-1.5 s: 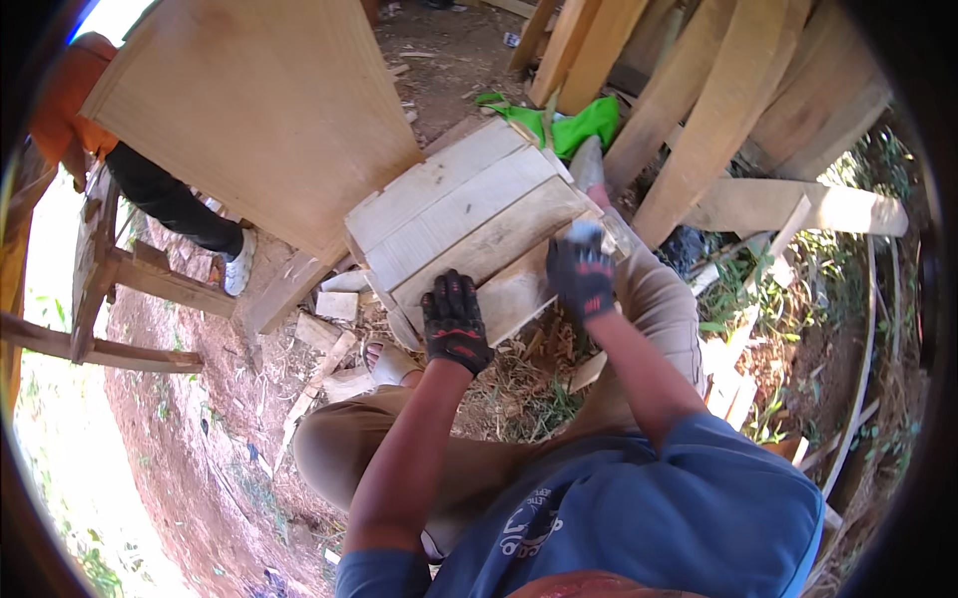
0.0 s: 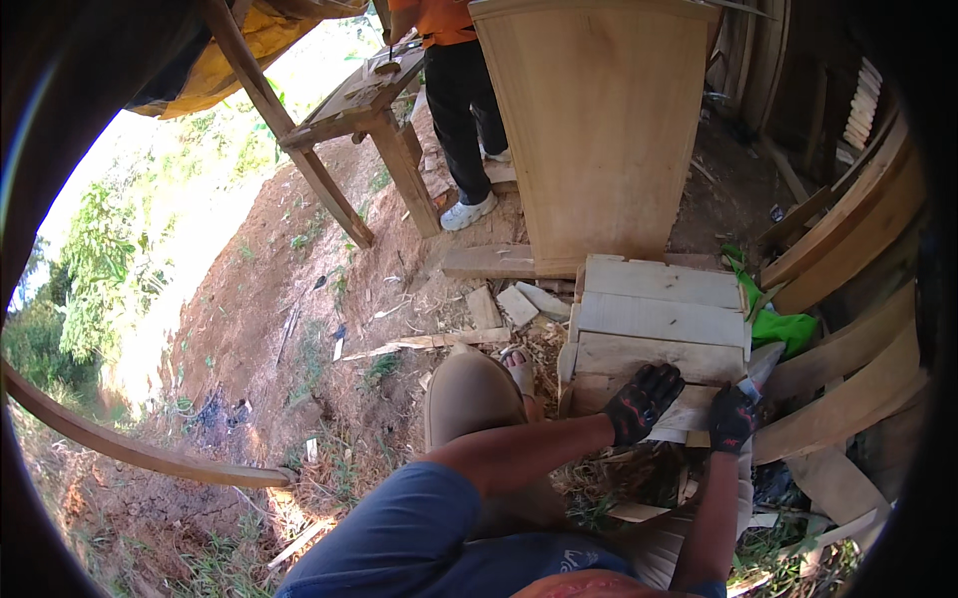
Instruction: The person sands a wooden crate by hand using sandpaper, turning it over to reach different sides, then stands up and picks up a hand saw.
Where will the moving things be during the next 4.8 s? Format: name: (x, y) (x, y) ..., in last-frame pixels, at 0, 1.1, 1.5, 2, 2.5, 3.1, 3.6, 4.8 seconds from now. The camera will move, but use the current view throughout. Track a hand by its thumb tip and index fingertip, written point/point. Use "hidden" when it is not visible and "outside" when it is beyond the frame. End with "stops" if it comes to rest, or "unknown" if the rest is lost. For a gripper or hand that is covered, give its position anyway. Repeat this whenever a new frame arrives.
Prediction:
reddish-brown sandpaper piece with pale backing: (747, 392) (728, 401) (761, 381) (719, 429) (709, 410) (691, 382) (713, 391) (687, 347)
left hand: (656, 414)/(679, 379) (653, 414)/(678, 377) (657, 421)/(685, 378) (680, 449)/(693, 390) (684, 448)/(693, 428) (690, 388)/(710, 361) (695, 385)/(720, 376) (685, 338)/(680, 319)
right hand: (727, 386)/(732, 393) (707, 392)/(715, 400) (732, 380)/(740, 384) (716, 427)/(704, 435) (715, 410)/(700, 434) (734, 370)/(743, 354) (726, 366)/(742, 354) (722, 361)/(738, 352)

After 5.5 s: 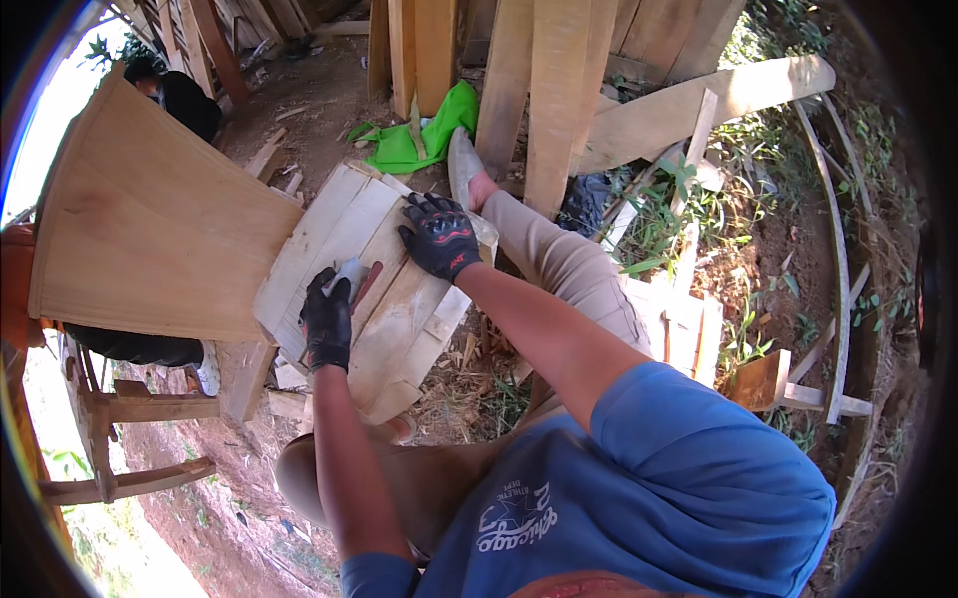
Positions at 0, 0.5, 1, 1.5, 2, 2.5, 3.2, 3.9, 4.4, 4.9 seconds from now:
reddish-brown sandpaper piece with pale backing: (355, 280) (352, 287) (367, 293) (367, 268) (363, 265) (358, 266) (381, 267) (334, 297) (358, 319) (384, 289)
left hand: (342, 283)/(328, 272) (339, 287)/(323, 274) (358, 299)/(342, 287) (355, 276)/(343, 264) (350, 272)/(334, 256) (359, 272)/(325, 259) (396, 270)/(387, 246) (351, 309)/(338, 300) (377, 335)/(360, 310) (414, 297)/(394, 279)
right hand: (404, 230)/(408, 206) (407, 229)/(409, 210) (406, 235)/(407, 218) (422, 208)/(421, 194) (406, 228)/(409, 200) (388, 269)/(370, 243) (397, 261)/(390, 242) (631, 224)/(639, 216) (462, 210)/(476, 210) (442, 202)/(459, 212)

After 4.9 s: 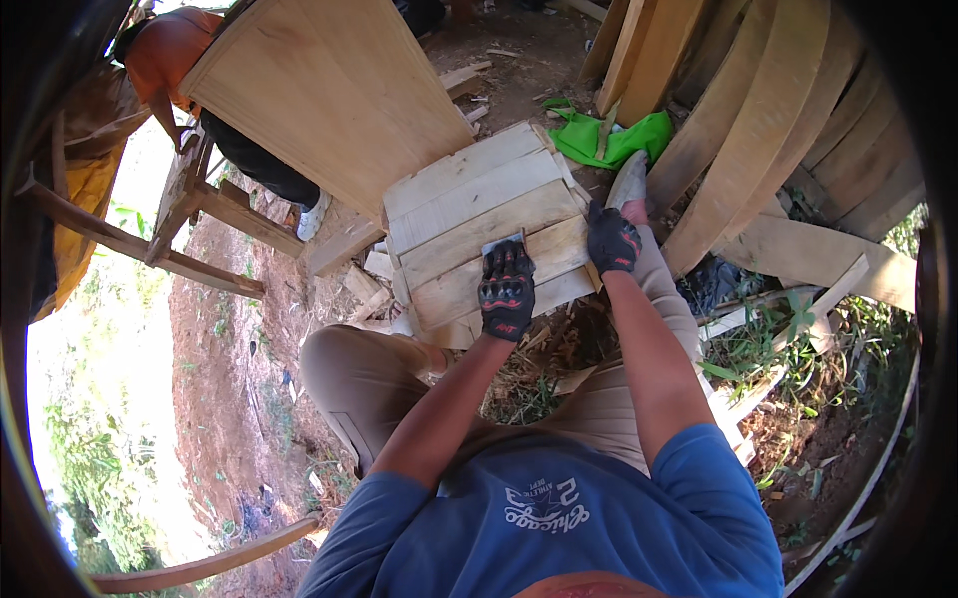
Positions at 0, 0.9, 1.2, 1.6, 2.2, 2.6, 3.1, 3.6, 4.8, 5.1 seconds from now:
reddish-brown sandpaper piece with pale backing: (504, 244) (555, 219) (566, 232) (491, 190) (520, 239) (447, 228) (418, 204) (432, 205) (490, 212) (512, 221)
left hand: (524, 266)/(518, 242) (573, 234)/(571, 215) (587, 258)/(579, 233) (508, 205)/(504, 195) (537, 263)/(537, 239) (454, 233)/(461, 227) (425, 210)/(427, 204) (440, 210)/(444, 206) (472, 204)/(483, 203) (500, 221)/(506, 218)
right hand: (594, 204)/(603, 221) (591, 215)/(597, 213) (601, 203)/(608, 216) (601, 204)/(607, 219) (593, 205)/(599, 219) (599, 202)/(610, 217) (606, 198)/(622, 210) (603, 199)/(619, 214) (512, 207)/(514, 208) (526, 204)/(521, 206)

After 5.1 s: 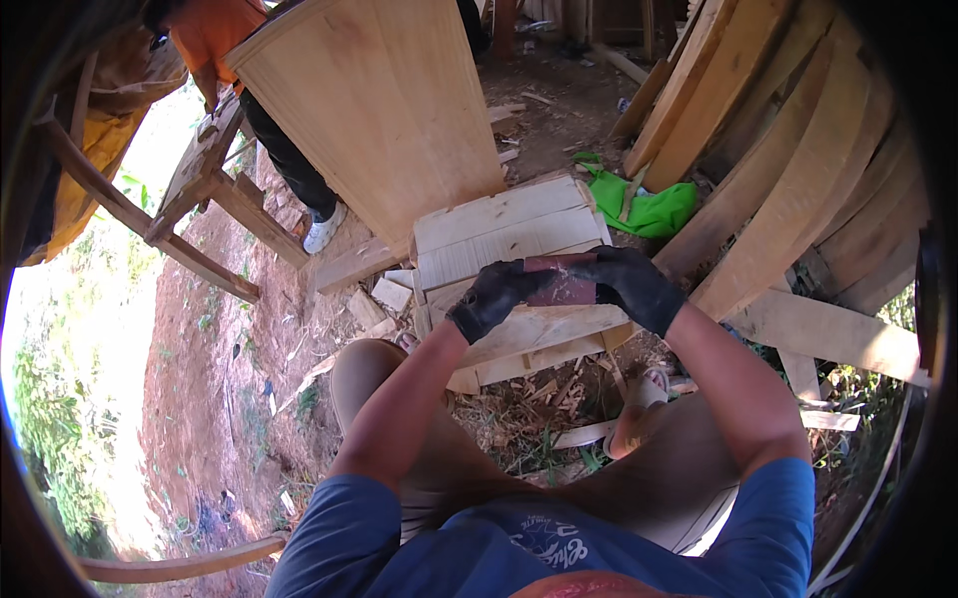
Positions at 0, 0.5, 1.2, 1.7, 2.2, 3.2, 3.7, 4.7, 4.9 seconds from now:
reddish-brown sandpaper piece with pale backing: (560, 280) (578, 299) (562, 278) (573, 271) (585, 287) (576, 268) (656, 246) (626, 260) (627, 262)
left hand: (546, 277)/(550, 274) (544, 279)/(552, 275) (531, 258)/(542, 256) (538, 261)/(550, 259) (544, 285)/(553, 277) (541, 269)/(545, 264) (556, 307)/(548, 292) (562, 316)/(558, 293) (558, 315)/(554, 292)
right hand: (582, 266)/(572, 266) (592, 279)/(588, 279) (581, 265)/(565, 261) (595, 249)/(579, 249) (594, 269)/(584, 262) (570, 291)/(572, 293) (658, 253)/(666, 256) (626, 265)/(629, 267) (627, 269)/(632, 272)

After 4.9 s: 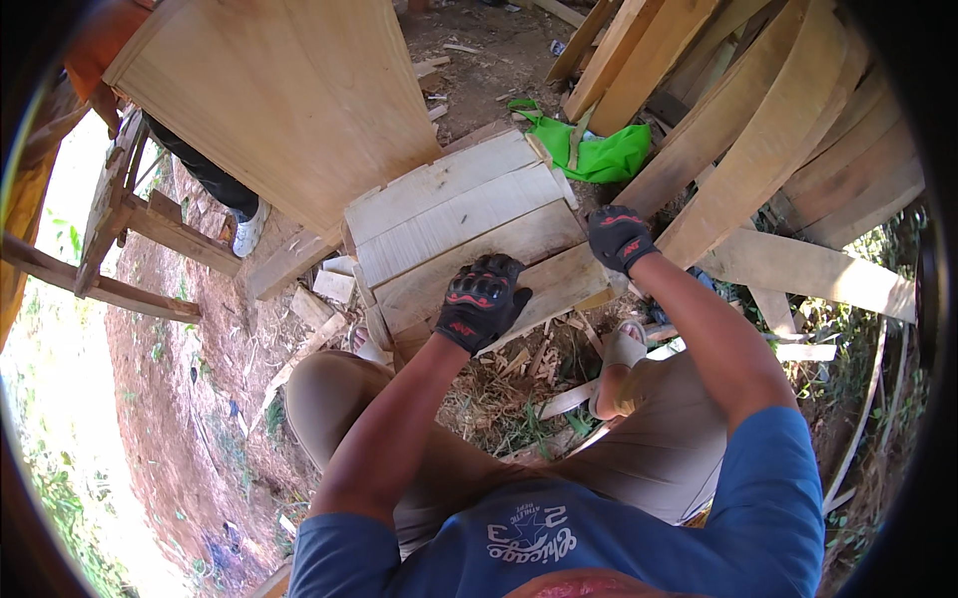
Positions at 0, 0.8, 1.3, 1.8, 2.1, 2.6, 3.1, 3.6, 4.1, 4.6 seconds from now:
reddish-brown sandpaper piece with pale backing: (590, 218) (601, 218) (591, 221) (614, 189) (593, 223) (596, 227) (587, 224) (592, 230) (577, 221) (596, 233)
right hand: (591, 226)/(595, 228) (597, 231)/(602, 228) (599, 234)/(601, 231) (615, 203)/(617, 201) (603, 233)/(597, 224) (604, 248)/(593, 223) (595, 235)/(585, 217) (605, 246)/(595, 225) (593, 229)/(586, 217) (608, 250)/(598, 232)

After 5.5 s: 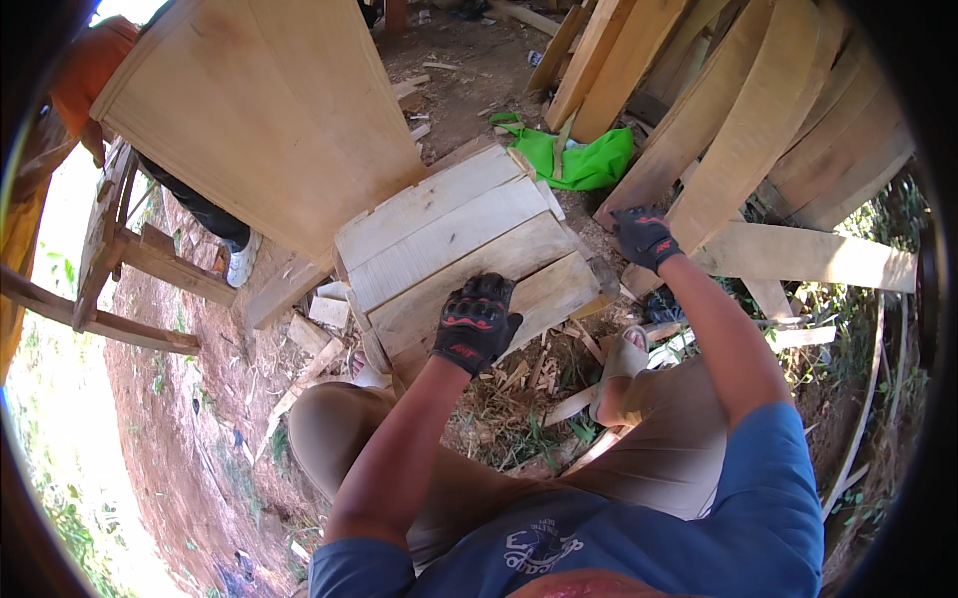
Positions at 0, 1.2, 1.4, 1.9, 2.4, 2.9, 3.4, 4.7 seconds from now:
reddish-brown sandpaper piece with pale backing: (611, 220) (588, 243) (585, 242) (576, 238) (582, 238) (576, 243) (586, 231) (584, 244)
left hand: (515, 317)/(505, 284) (510, 320)/(500, 282) (510, 320)/(500, 281) (508, 320)/(498, 282) (506, 318)/(498, 281) (509, 319)/(497, 281) (507, 318)/(496, 282) (513, 351)/(501, 282)
right hand: (613, 227)/(607, 224) (595, 257)/(594, 251) (593, 258)/(591, 253) (586, 258)/(585, 253) (590, 254)/(589, 251) (585, 261)/(583, 255) (595, 248)/(594, 244) (597, 261)/(596, 255)

